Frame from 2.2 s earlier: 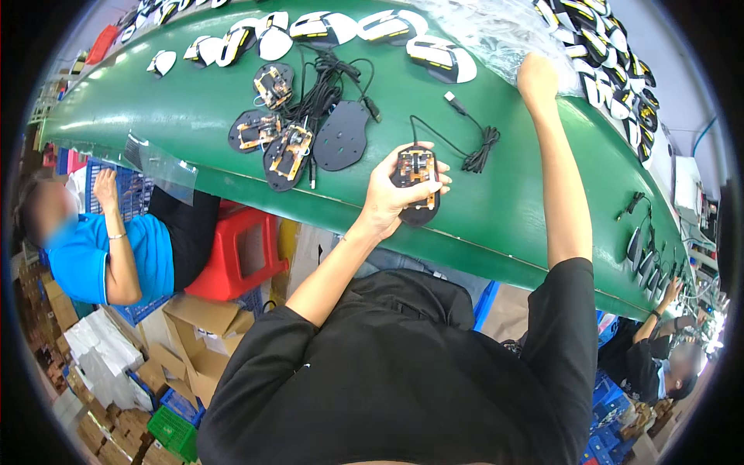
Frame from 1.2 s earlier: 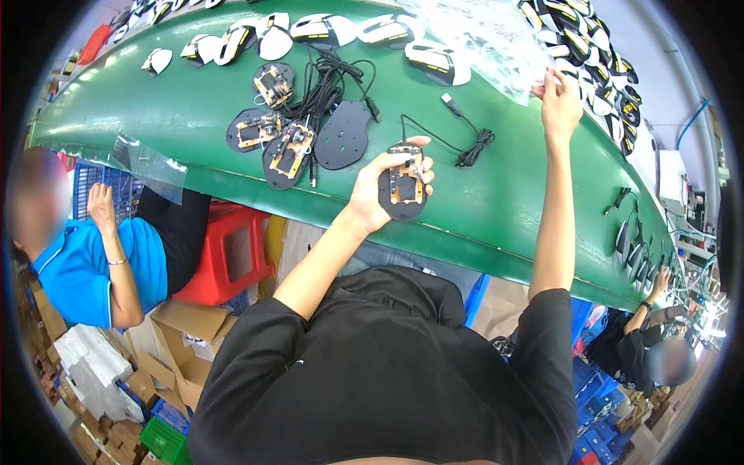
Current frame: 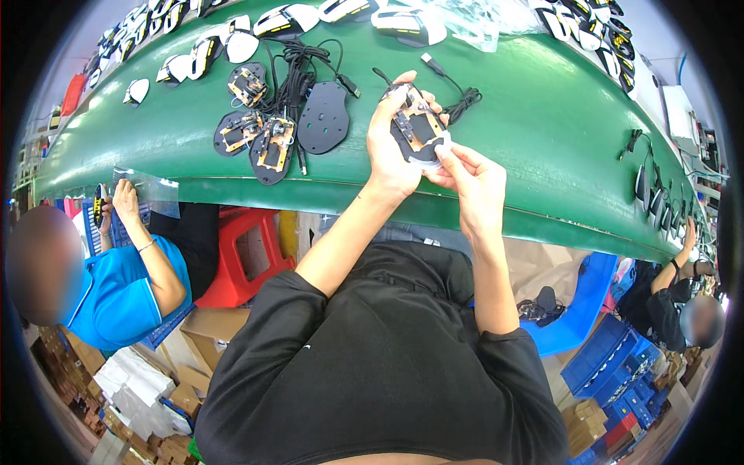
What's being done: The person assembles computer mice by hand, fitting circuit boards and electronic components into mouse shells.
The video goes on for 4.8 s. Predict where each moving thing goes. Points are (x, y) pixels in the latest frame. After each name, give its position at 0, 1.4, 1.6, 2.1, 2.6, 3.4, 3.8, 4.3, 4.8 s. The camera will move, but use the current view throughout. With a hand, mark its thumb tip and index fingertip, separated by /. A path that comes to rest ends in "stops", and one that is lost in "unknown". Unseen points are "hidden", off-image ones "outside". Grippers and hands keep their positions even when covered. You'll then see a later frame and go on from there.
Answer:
black wired mouse base with circuit board: (416, 126) (382, 134) (378, 145) (363, 142) (384, 149) (623, 159) (642, 148) (633, 164) (649, 184)
clear curved plastic strip: (431, 162) (406, 185) (403, 193) (398, 186) hidden hidden hidden hidden hidden
white and black mouse top shell: (409, 24) (409, 24) (406, 24) (436, 68) (407, 136) (593, 149) (632, 147) (627, 161) (645, 185)
black wired mouse base with circuit board: (237, 131) (237, 131) (237, 131) (237, 131) (237, 131) (237, 131) (237, 131) (237, 131) (254, 134)
left hand: (399, 92)/(418, 77) (421, 135)/(415, 99) (414, 140)/(411, 108) (364, 106)/(403, 96) (404, 118)/(415, 94) (463, 176)/(469, 168) (464, 189)/(474, 183) (456, 187)/(466, 182) (279, 135)/(279, 111)
right hand: (442, 149)/(439, 145) (449, 135)/(449, 138) (420, 37)/(420, 11) (429, 75)/(444, 39) (407, 164)/(435, 118) (568, 142)/(579, 139) (613, 152)/(628, 141) (604, 164)/(617, 160) (609, 184)/(624, 178)

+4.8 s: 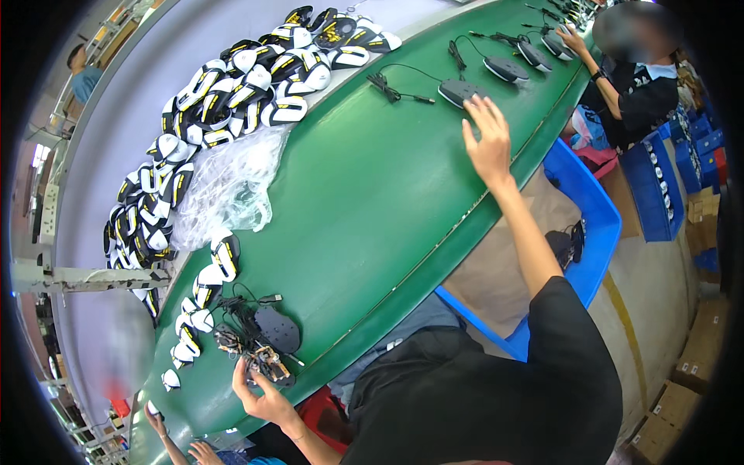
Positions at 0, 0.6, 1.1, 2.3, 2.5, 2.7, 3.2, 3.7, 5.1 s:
black wired mouse base with circuit board: (278, 329) (300, 305) (272, 321) (271, 319) (283, 318) (295, 325) (331, 309) (367, 277) (372, 291)
black wired mouse base with circuit board: (273, 365) (294, 343) (268, 358) (252, 369) stops
black wired mouse base with circuit board: (253, 369) (263, 362) (249, 372) (234, 374) stops
left hand: (256, 369)/(243, 359) (309, 335)/(258, 333) (271, 357)/(242, 351) (280, 331)/(247, 327) (291, 327)/(263, 315) (306, 316)/(287, 308) (311, 310)/(314, 283) (325, 260)/(353, 229) (376, 278)/(343, 266)
right hand: (463, 126)/(463, 105) (293, 312)/(275, 276) (265, 340)/(249, 310) (255, 300)/(249, 275) (264, 302)/(265, 288) (266, 313)/(267, 300) (319, 297)/(318, 281) (388, 252)/(379, 249) (379, 225)/(370, 216)

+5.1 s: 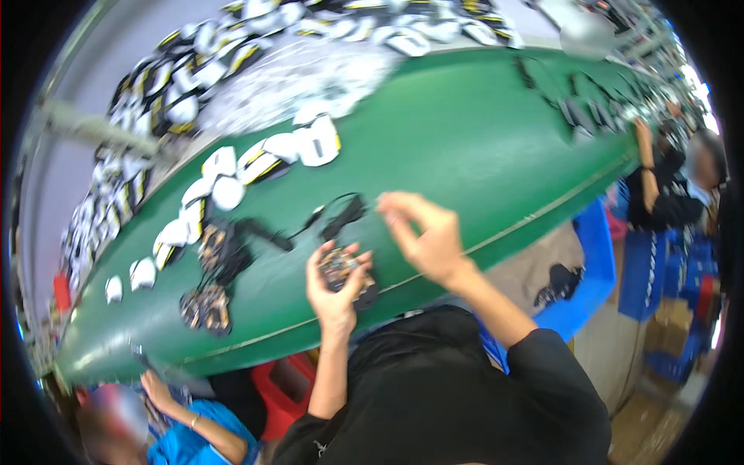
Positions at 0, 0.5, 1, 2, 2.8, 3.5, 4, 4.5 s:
black wired mouse base with circuit board: (348, 277) (336, 275) (337, 278) (380, 246) (384, 241) (376, 287) (347, 296) (335, 303)
clear curved plastic strip: hidden hidden (376, 120) (443, 239) (413, 258) (393, 311) (373, 314) (364, 319)
left hand: (361, 268)/(329, 243) (362, 263)/(344, 248) (360, 265)/(342, 246) (373, 229)/(361, 204) (404, 257)/(365, 209) (401, 264)/(380, 231) (370, 274)/(351, 234) (316, 264)/(347, 232)
right hand: (389, 217)/(383, 205) (345, 110)/(336, 98) (395, 119)/(391, 109) (448, 232)/(444, 222) (415, 245)/(411, 245) (405, 292)/(411, 299) (353, 147)/(375, 122) (456, 171)/(444, 137)

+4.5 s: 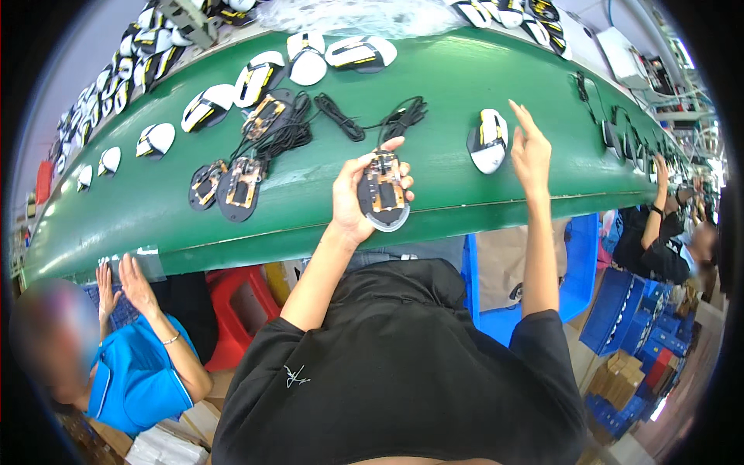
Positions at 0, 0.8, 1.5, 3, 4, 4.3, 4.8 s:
black wired mouse base with circuit board: (384, 189) (405, 172) (418, 192) (576, 122) (587, 132) stops
white and black mouse top shell: (488, 141) (408, 165) (412, 184) (567, 121) (582, 135) stops
black wired mouse base with circuit board: (241, 188) (241, 188) (241, 188) (241, 188) (241, 188) (241, 188) (269, 186)
left hand: (367, 155)/(403, 141) (392, 143)/(417, 136) (395, 175)/(417, 153) unknown
right hand: (506, 134)/(507, 102) (399, 174)/(412, 139) (404, 215)/(435, 173) (562, 131)/(573, 119) (475, 185)/(478, 174) (485, 178)/(490, 169) (371, 122)/(375, 98)

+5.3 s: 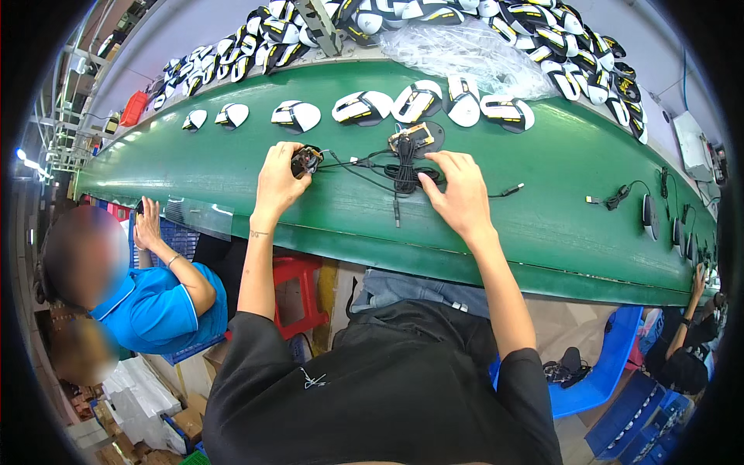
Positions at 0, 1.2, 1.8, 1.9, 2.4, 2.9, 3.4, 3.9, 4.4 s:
black wired mouse base with circuit board: (306, 162) (268, 173) (344, 235) (343, 232) (362, 238) (342, 219) (324, 243) (393, 250) (388, 242)
left hand: (308, 172)/(299, 150) (226, 139)/(274, 117) (324, 206)/(352, 194) (324, 203)/(352, 188) (345, 203)/(375, 194) (328, 189)/(363, 174) (297, 220)/(355, 194) (402, 217)/(422, 226) (403, 213)/(414, 227)
right hand: (428, 176)/(436, 155) (409, 136)/(408, 129) (412, 140)/(417, 140) (416, 147)/(422, 147) (450, 212)/(460, 193) (463, 188)/(467, 177) (472, 168)/(472, 167) (442, 202)/(435, 195) (433, 218)/(430, 210)

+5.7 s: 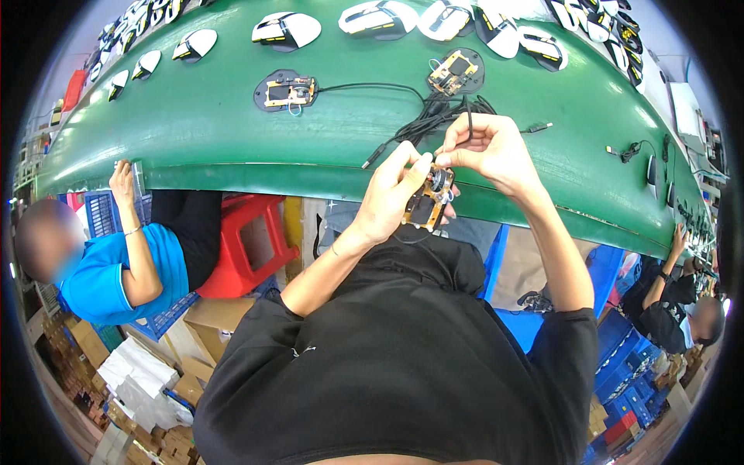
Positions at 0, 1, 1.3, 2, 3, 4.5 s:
black wired mouse base with circuit board: (424, 200) (405, 159) (404, 162) (382, 165) (399, 114) (380, 144)
clear curved plastic strip: hidden hidden hidden hidden (434, 143) (386, 188)
left hand: (425, 154)/(429, 170) (431, 156)/(416, 122) (430, 163)/(422, 129) (368, 161)/(393, 128) (422, 153)/(363, 74) (356, 98)/(401, 101)
right hand: (442, 158)/(444, 147) (449, 147)/(447, 135) (501, 9)/(494, 2) outside (435, 148)/(437, 141) (409, 139)/(410, 131)

